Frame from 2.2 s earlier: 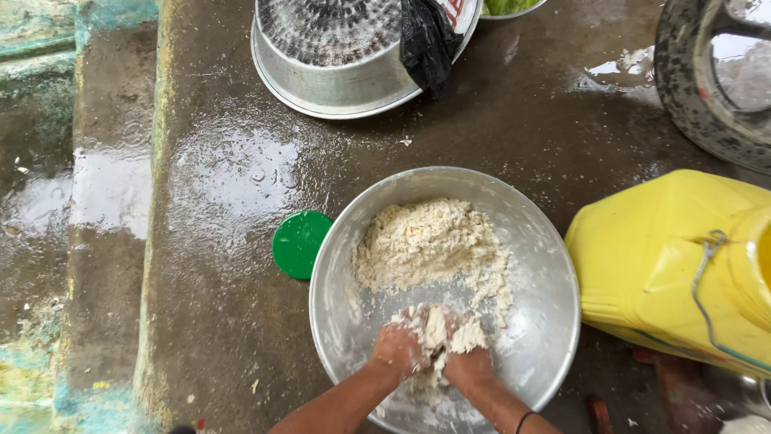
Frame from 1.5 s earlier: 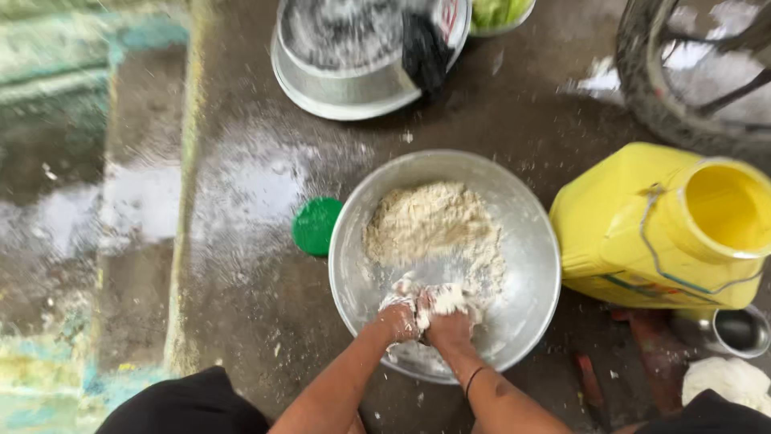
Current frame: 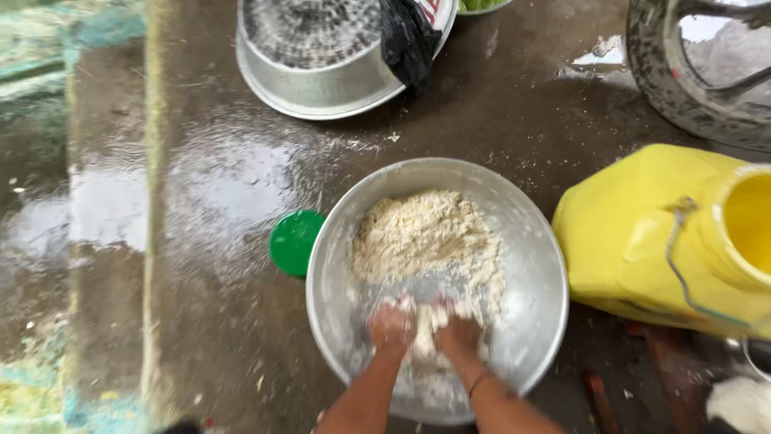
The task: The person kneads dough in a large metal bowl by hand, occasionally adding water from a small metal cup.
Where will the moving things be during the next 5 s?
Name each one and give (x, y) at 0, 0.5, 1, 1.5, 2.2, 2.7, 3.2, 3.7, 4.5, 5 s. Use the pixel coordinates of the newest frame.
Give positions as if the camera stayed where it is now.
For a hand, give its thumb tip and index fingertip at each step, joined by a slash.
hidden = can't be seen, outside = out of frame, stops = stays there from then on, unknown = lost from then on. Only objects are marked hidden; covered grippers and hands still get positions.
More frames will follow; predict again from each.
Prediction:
lump of pale dough: (426, 333) (448, 311) (439, 305) (436, 319) (463, 328) (448, 319) (431, 319) (436, 363) (436, 328) (436, 340)
left hand: (410, 318)/(400, 311) (426, 321)/(423, 303) (428, 284)/(421, 266) (426, 302)/(415, 302) (462, 308)/(457, 283) (454, 308)/(443, 289) (446, 298)/(428, 286) (406, 348)/(403, 336) (425, 329)/(416, 318) (451, 382)/(438, 360)
right hand: (432, 302)/(446, 307) (439, 285)/(440, 270) (429, 296)/(432, 273) (440, 321)/(438, 311) (460, 315)/(468, 298) (459, 312)/(459, 305) (441, 322)/(448, 308) (434, 375)/(448, 337) (442, 335)/(449, 320) (442, 326)/(444, 322)

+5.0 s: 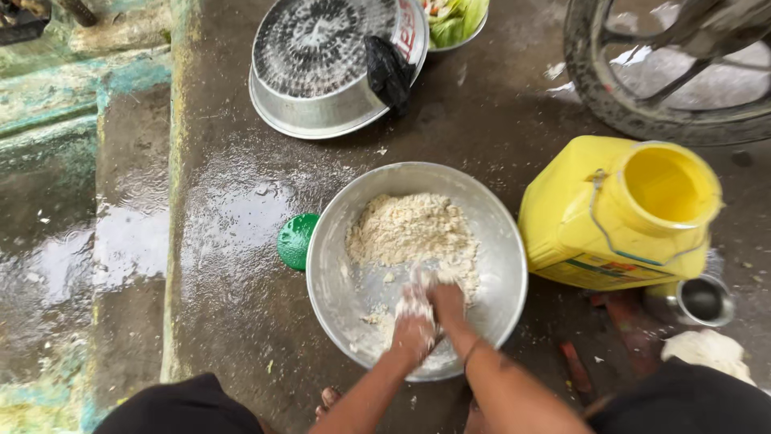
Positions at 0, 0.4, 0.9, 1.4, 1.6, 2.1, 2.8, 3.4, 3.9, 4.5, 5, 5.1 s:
lump of pale dough: (424, 306) (428, 294) (426, 313) (431, 300) (434, 306) (440, 313) (436, 294) (428, 312) (413, 293) stops
left hand: (438, 337)/(426, 321) (415, 314)/(407, 303) (420, 327)/(417, 315) (410, 320)/(406, 294) (409, 306)/(404, 303) (424, 334)/(416, 327) (427, 289)/(421, 279) (403, 300)/(399, 287) (397, 277)/(395, 277) (395, 288)/(384, 276) (389, 286)/(383, 278) (389, 284)/(383, 279)
right hand: (429, 296)/(431, 294) (427, 290)/(429, 285) (424, 278)/(428, 279) (417, 275)/(424, 271) (419, 253)/(428, 258) (436, 322)/(449, 306) (439, 294)/(445, 289) (412, 305)/(424, 305) (414, 267)/(422, 272) (421, 280)/(433, 288) (421, 275)/(440, 279) (420, 276)/(435, 280)

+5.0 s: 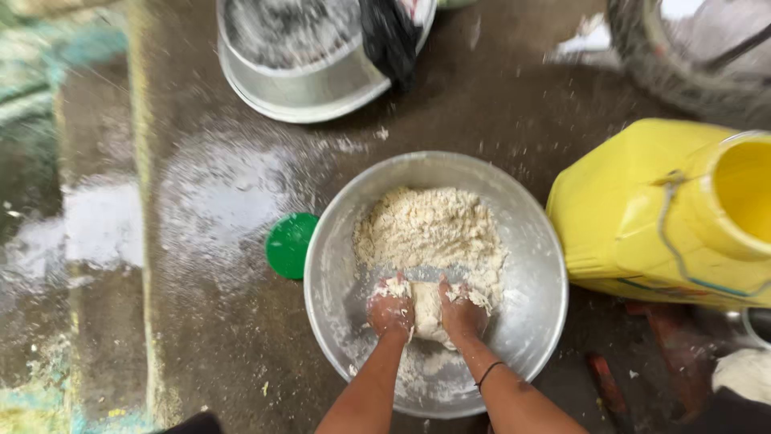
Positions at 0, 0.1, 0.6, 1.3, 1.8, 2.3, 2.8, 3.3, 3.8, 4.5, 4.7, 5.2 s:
lump of pale dough: (428, 311) (431, 314) (445, 332) stops
left hand: (403, 302)/(395, 292) (402, 300)/(395, 292) (521, 311)/(525, 311) (445, 217)/(468, 221) (465, 250)/(439, 227) (433, 240)/(464, 222) (444, 235)/(458, 230) (453, 268)/(445, 257) (463, 259)/(474, 239) (464, 260)/(468, 255) (457, 272)/(439, 268) (489, 270)/(484, 262)
right hand: (440, 292)/(459, 294) (439, 293)/(454, 294) (461, 350)/(466, 355) (484, 217)/(464, 248) (460, 274)/(437, 266) (528, 225)/(443, 229) (475, 244)/(449, 247) (443, 253)/(425, 257) (486, 237)/(457, 219) (465, 260)/(446, 245) (452, 256)/(435, 243) (499, 237)/(493, 245)

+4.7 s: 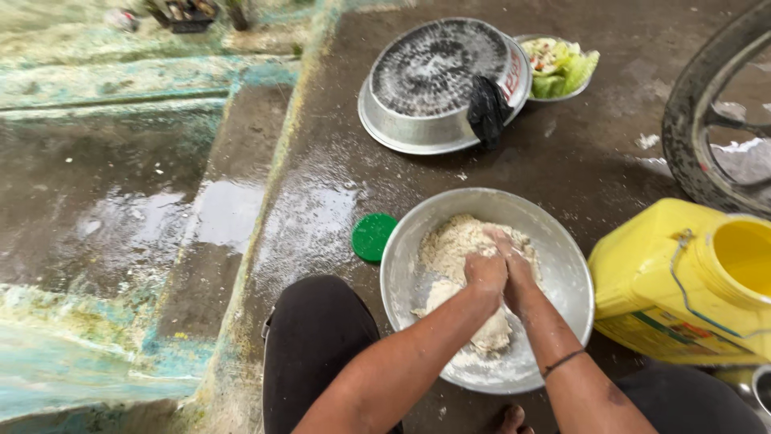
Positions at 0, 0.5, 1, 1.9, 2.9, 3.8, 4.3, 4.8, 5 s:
left hand: (498, 257)/(483, 258) (523, 254)/(520, 250) (511, 288)/(515, 279) (511, 306)/(512, 296) (479, 229)/(480, 238) (532, 260)/(542, 278) (504, 238)/(516, 242) (527, 241)/(528, 233) (511, 231)/(519, 236)
right hand: (498, 236)/(486, 231) (534, 229)/(529, 235) (524, 236)/(509, 247) (489, 260)/(497, 275) (508, 263)/(489, 259) (489, 285)/(490, 299) (523, 225)/(510, 235) (546, 236)/(508, 232) (538, 241)/(500, 242)

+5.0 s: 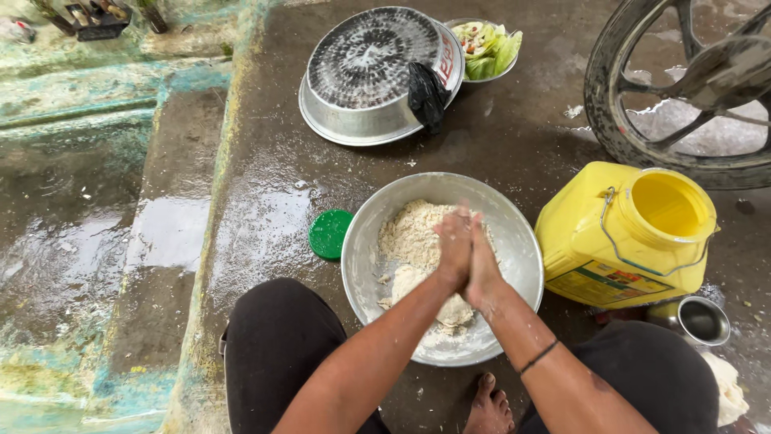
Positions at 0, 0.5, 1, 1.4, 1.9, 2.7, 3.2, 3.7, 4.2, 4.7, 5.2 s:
lump of pale dough: (434, 298) (434, 298) (434, 298) (434, 298) (422, 290) (428, 265) (429, 274) (430, 285) (434, 278) stops
left hand: (454, 209)/(462, 213) (460, 223)/(466, 228) (471, 228)/(468, 228) (468, 265)/(477, 236) (420, 269)/(417, 258) (421, 246)/(411, 240) (418, 258)/(417, 258) (423, 306)/(413, 270) (426, 294)/(424, 260) (434, 294)/(430, 266) (432, 284)/(425, 256)
right hand: (476, 215)/(444, 221) (467, 206)/(447, 207) (471, 198)/(468, 218) (467, 213)/(461, 227) (426, 280)/(429, 269) (439, 266)/(445, 253) (433, 267)/(438, 264) (437, 298)/(439, 270) (439, 299)/(441, 264) (441, 307)/(435, 270) (443, 289)/(435, 257)

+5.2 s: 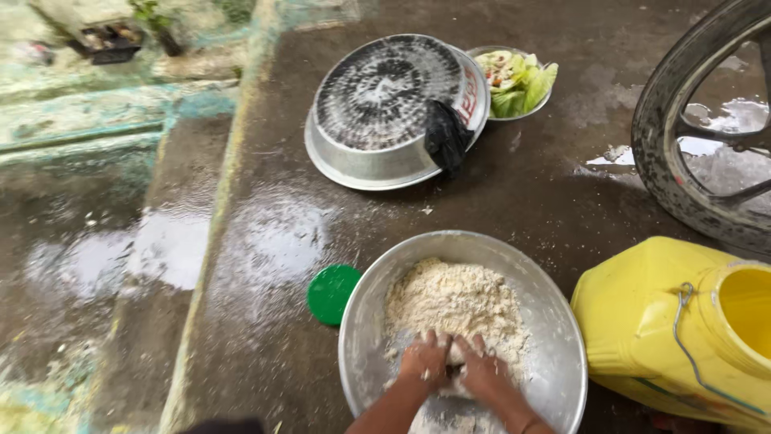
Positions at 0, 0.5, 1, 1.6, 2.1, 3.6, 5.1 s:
lump of pale dough: (455, 365) (469, 377) (488, 401) (477, 388) (474, 383) (527, 396) (440, 370)
left hand: (453, 374)/(445, 333) (461, 405)/(446, 345) (463, 408)/(470, 353) (470, 383)/(473, 342) (470, 394)/(474, 340) (508, 400)/(503, 347) (432, 389)/(432, 334)
right hand: (466, 376)/(458, 333) (480, 390)/(479, 376) (508, 402)/(507, 395) (481, 396)/(491, 356) (480, 413)/(491, 365) (518, 421)/(534, 349) (435, 395)/(444, 341)

